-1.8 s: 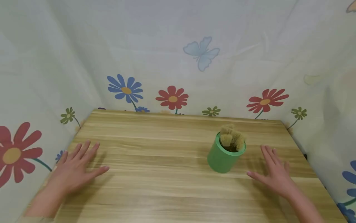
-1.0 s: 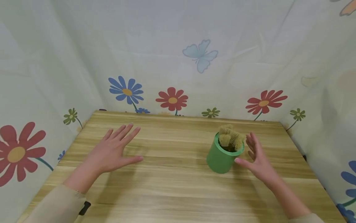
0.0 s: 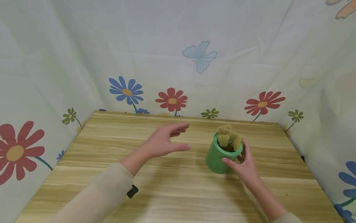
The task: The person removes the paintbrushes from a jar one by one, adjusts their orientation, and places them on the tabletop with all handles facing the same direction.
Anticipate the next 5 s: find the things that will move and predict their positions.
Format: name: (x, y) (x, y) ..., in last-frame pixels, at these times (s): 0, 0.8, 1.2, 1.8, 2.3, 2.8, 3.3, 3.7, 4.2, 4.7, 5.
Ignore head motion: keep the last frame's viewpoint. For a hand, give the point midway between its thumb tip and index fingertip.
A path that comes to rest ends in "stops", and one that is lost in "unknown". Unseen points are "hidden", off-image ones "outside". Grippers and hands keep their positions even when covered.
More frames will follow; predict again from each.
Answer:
narrow yellow-handled paintbrush: (223, 141) (223, 141) (223, 141) (225, 142) (227, 141) (227, 140) (225, 138) (220, 130) (199, 120) (166, 132) (150, 140)
left hand: (186, 135) (212, 135) (216, 135) (219, 138) (222, 137) (221, 133) (221, 122) (214, 113) (190, 100) (161, 110) (148, 116)

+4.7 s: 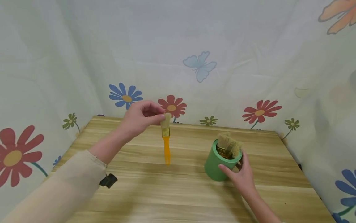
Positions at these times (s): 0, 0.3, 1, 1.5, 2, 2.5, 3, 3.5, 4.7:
narrow yellow-handled paintbrush: (166, 138) (150, 145) (128, 162) (128, 166) (125, 170) (120, 169) (121, 168) (124, 168) (124, 168)
left hand: (162, 115) (148, 121) (130, 137) (129, 143) (127, 148) (122, 148) (122, 146) (126, 138) (193, 132)

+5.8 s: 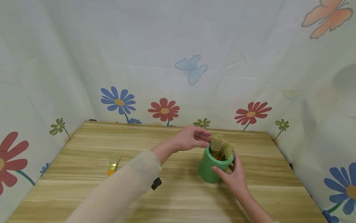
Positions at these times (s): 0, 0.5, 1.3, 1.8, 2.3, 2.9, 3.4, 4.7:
wide yellow-handled paintbrush: (216, 147) (220, 148) (221, 150) (220, 148) (219, 138) (211, 126) (193, 127) (145, 157)
left hand: (206, 140) (213, 141) (218, 141) (218, 137) (216, 122) (204, 107) (185, 107) (141, 131)

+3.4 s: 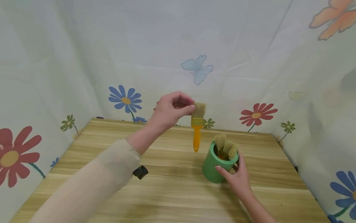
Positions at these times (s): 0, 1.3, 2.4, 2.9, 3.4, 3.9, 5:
wide yellow-handled paintbrush: (197, 126) (150, 154) (135, 166) stops
left hand: (190, 106) (147, 129) (135, 142) (134, 146) (133, 147) (133, 146) (162, 131)

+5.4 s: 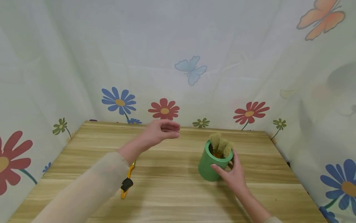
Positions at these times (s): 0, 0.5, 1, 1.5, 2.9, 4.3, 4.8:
wide yellow-handled paintbrush: (215, 142) (215, 142) (215, 142) (215, 142) (215, 143) (210, 127) (193, 127)
left hand: (176, 130) (196, 134) (204, 135) (209, 135) (212, 133) (203, 109) (186, 108)

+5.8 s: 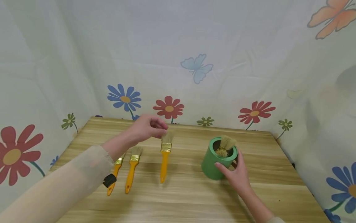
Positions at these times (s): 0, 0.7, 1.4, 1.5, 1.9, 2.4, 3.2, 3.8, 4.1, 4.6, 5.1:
wide yellow-handled paintbrush: (165, 155) (154, 163) (152, 164) (152, 164) (152, 165) (152, 166) (152, 170) stops
left hand: (164, 130) (153, 137) (151, 140) (151, 141) (150, 143) (149, 144) (151, 138) (168, 134) (183, 135) (205, 141) (213, 146)

